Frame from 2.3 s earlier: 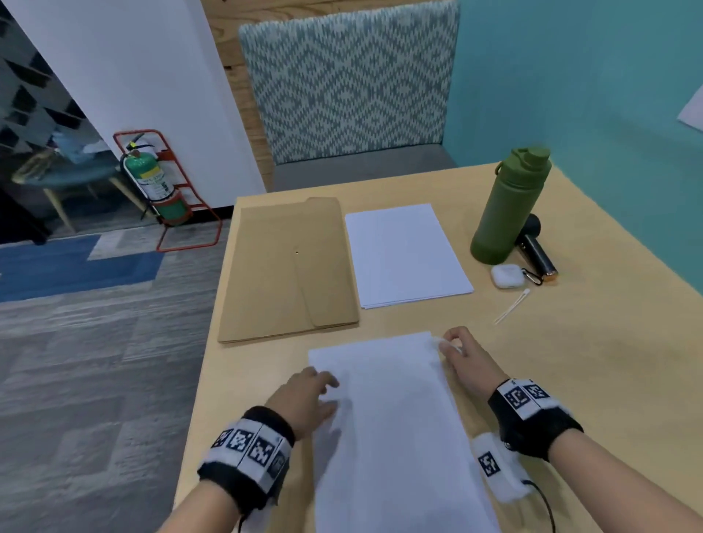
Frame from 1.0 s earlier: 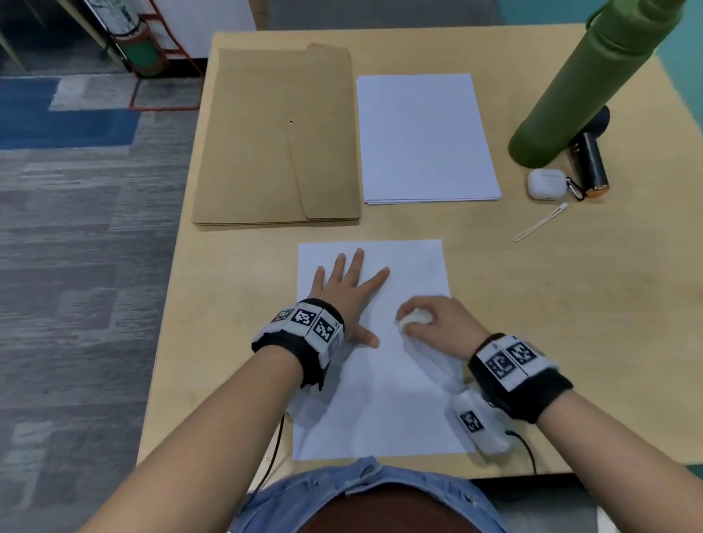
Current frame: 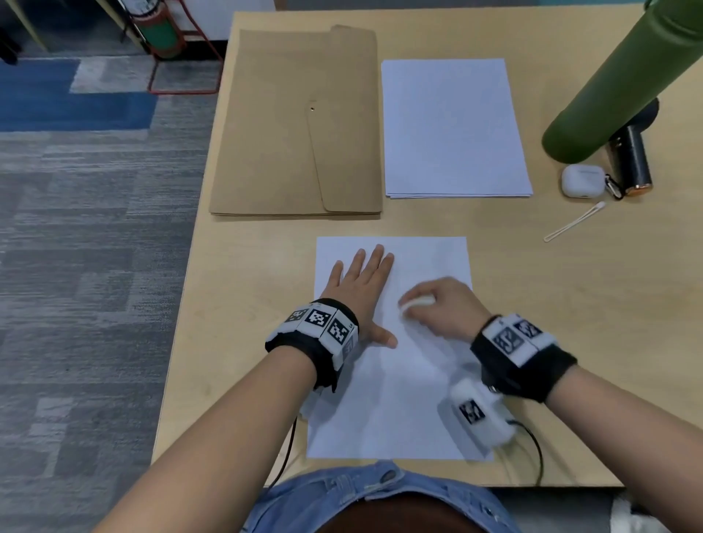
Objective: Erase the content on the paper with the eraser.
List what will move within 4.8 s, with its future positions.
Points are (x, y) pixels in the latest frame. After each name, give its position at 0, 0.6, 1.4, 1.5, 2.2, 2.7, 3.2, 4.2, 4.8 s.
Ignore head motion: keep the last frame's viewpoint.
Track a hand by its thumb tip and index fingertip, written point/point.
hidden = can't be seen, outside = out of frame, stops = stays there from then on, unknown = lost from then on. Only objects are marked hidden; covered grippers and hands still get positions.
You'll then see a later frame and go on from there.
small white eraser: (417, 302) (422, 292) (413, 307) (412, 319) (409, 308) (411, 273) (406, 269) (395, 325) (392, 285)
left hand: (395, 341)/(388, 252) (394, 340)/(388, 250) (396, 340)/(378, 246) (396, 341)/(380, 247) (396, 341)/(378, 247) (380, 348)/(373, 254) (378, 350)/(368, 253) stops
right hand: (406, 306)/(396, 301) (414, 295)/(404, 290) (401, 311)/(391, 305) (403, 328)/(394, 323) (399, 313)/(392, 303) (400, 276)/(396, 268) (391, 272)/(387, 264) (384, 326)/(376, 318) (378, 291)/(374, 282)

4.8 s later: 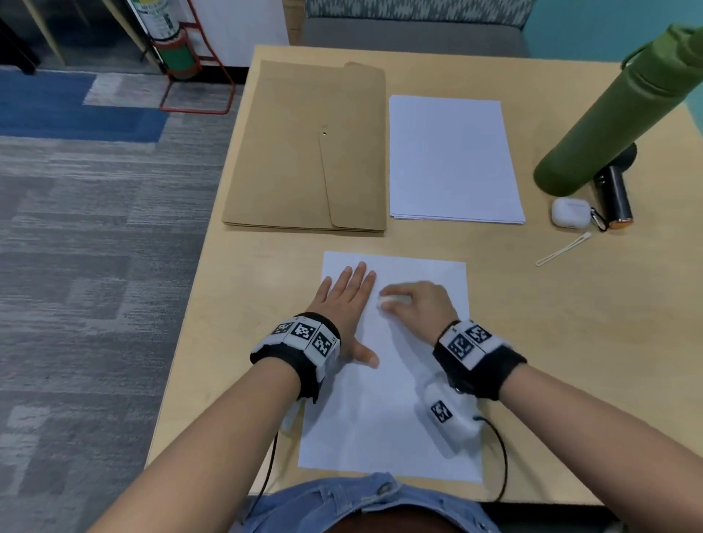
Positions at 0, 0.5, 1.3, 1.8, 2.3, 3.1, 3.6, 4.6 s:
small white eraser: (393, 300) (387, 289) (401, 288) (402, 280) (390, 296) (403, 281) (406, 287) (407, 314)
right hand: (381, 304)/(376, 296) (376, 288)/(371, 277) (386, 290)/(383, 281) (389, 281)/(386, 272) (380, 297)/(375, 287) (390, 284)/(388, 274) (395, 286)/(394, 276) (394, 314)/(392, 304)

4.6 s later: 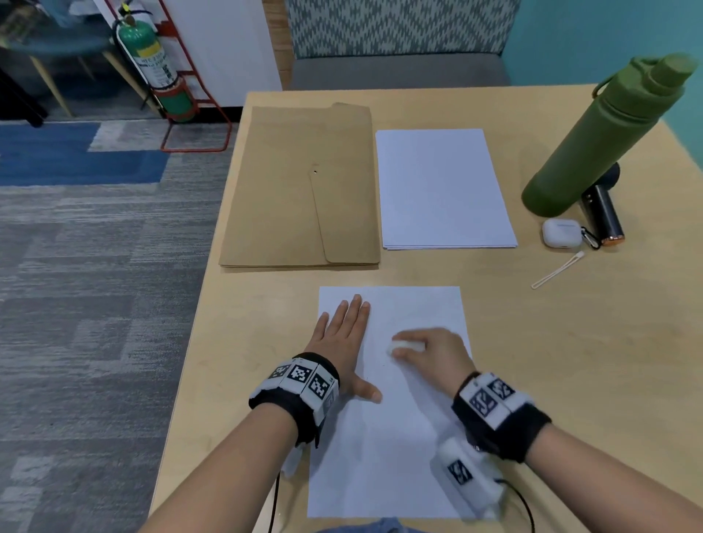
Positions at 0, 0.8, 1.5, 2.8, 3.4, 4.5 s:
small white eraser: (406, 346) (402, 317) (386, 310) (397, 308) (372, 307) (387, 291)
left hand: (381, 395)/(365, 299) (380, 392)/(366, 298) (388, 363)/(368, 284) (389, 361)/(370, 283) (375, 346)/(360, 279) (375, 356)/(360, 280)
right hand: (393, 348)/(391, 336) (390, 316)/(390, 306) (375, 308)/(376, 300) (386, 303)/(388, 297) (364, 303)/(365, 296) (378, 290)/(380, 283)

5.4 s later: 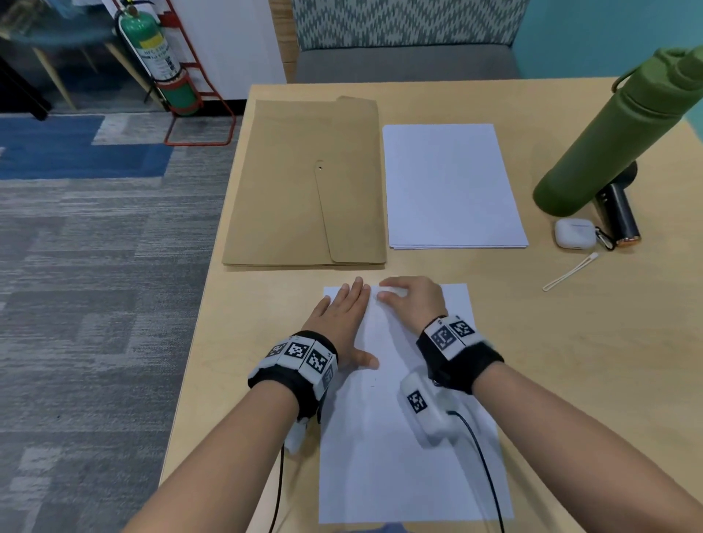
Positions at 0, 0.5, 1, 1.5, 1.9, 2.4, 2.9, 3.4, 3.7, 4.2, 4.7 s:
small white eraser: (391, 291) (384, 333) (392, 312) (396, 288) (395, 289) (405, 292) (404, 318) (403, 329) (400, 294) (445, 299) (425, 328)
single white paper sheet: (405, 393) (405, 393) (405, 393) (405, 393) (405, 393) (405, 393) (405, 393) (405, 393) (405, 393) (393, 400) (383, 402)
left hand: (380, 360)/(367, 281) (381, 362)/(367, 282) (380, 361)/(366, 282) (379, 359)/(366, 281) (379, 360)/(366, 281) (379, 360)/(366, 281) (380, 360)/(367, 281) (380, 361)/(367, 281) (380, 360)/(367, 281) (367, 365)/(376, 294) (417, 378)/(409, 292)
right hand: (378, 291)/(379, 283) (372, 337)/(367, 325) (379, 318)/(376, 308) (381, 290)/(381, 280) (381, 290)/(381, 280) (392, 294)/(391, 284) (393, 322)/(390, 309) (393, 328)/(391, 317) (389, 291)/(390, 282) (448, 297)/(439, 290) (418, 325)/(411, 317)

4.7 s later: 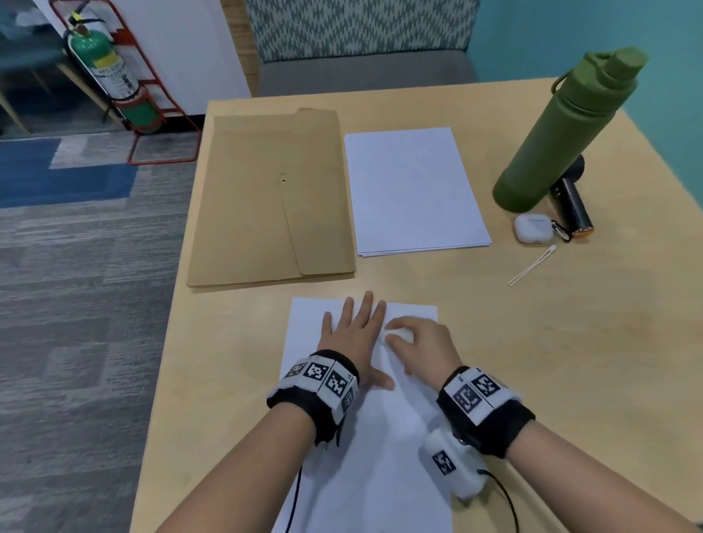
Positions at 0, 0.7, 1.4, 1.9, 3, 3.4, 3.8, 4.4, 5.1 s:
small white eraser: (398, 333) (394, 342) (394, 344) (427, 310) (414, 339) (406, 357) (412, 349) (392, 333) (399, 322)
right hand: (390, 331)/(384, 324) (387, 338)/(383, 329) (388, 340)/(384, 331) (418, 308)/(416, 302) (404, 337)/(406, 325) (401, 353)/(399, 342) (403, 345)/(403, 336) (381, 326)/(379, 319) (394, 314)/(391, 308)

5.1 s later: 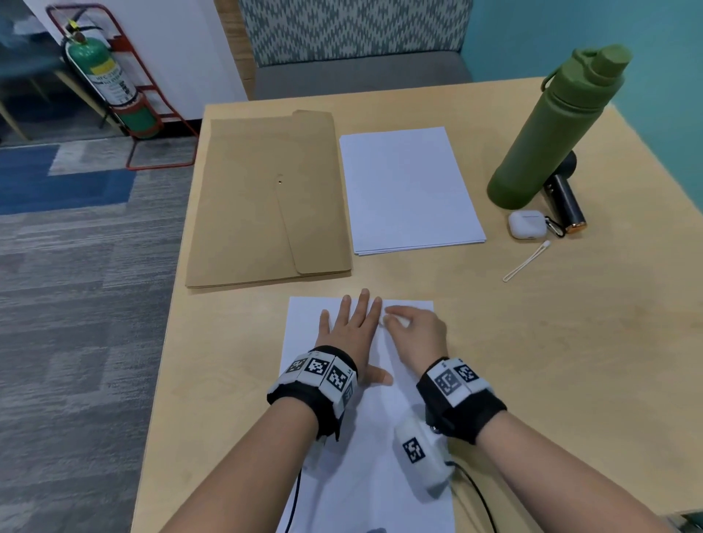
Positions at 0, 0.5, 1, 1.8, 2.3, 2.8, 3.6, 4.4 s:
small white eraser: (395, 319) (422, 305) (394, 323) (413, 306) (413, 307) (413, 306) (413, 307) (385, 337)
left hand: (392, 380)/(377, 297) (391, 381)/(377, 298) (392, 380)/(377, 297) (437, 429)/(425, 361) (422, 416)/(406, 360) (381, 354)/(344, 307) (364, 338)/(333, 292) (385, 382)/(353, 300)
right hand: (391, 311)/(388, 306) (418, 297)/(415, 294) (387, 316)/(386, 310) (422, 293)/(417, 306) (422, 292)/(416, 304) (423, 292)/(416, 304) (422, 294)/(416, 305) (378, 330)/(378, 333)

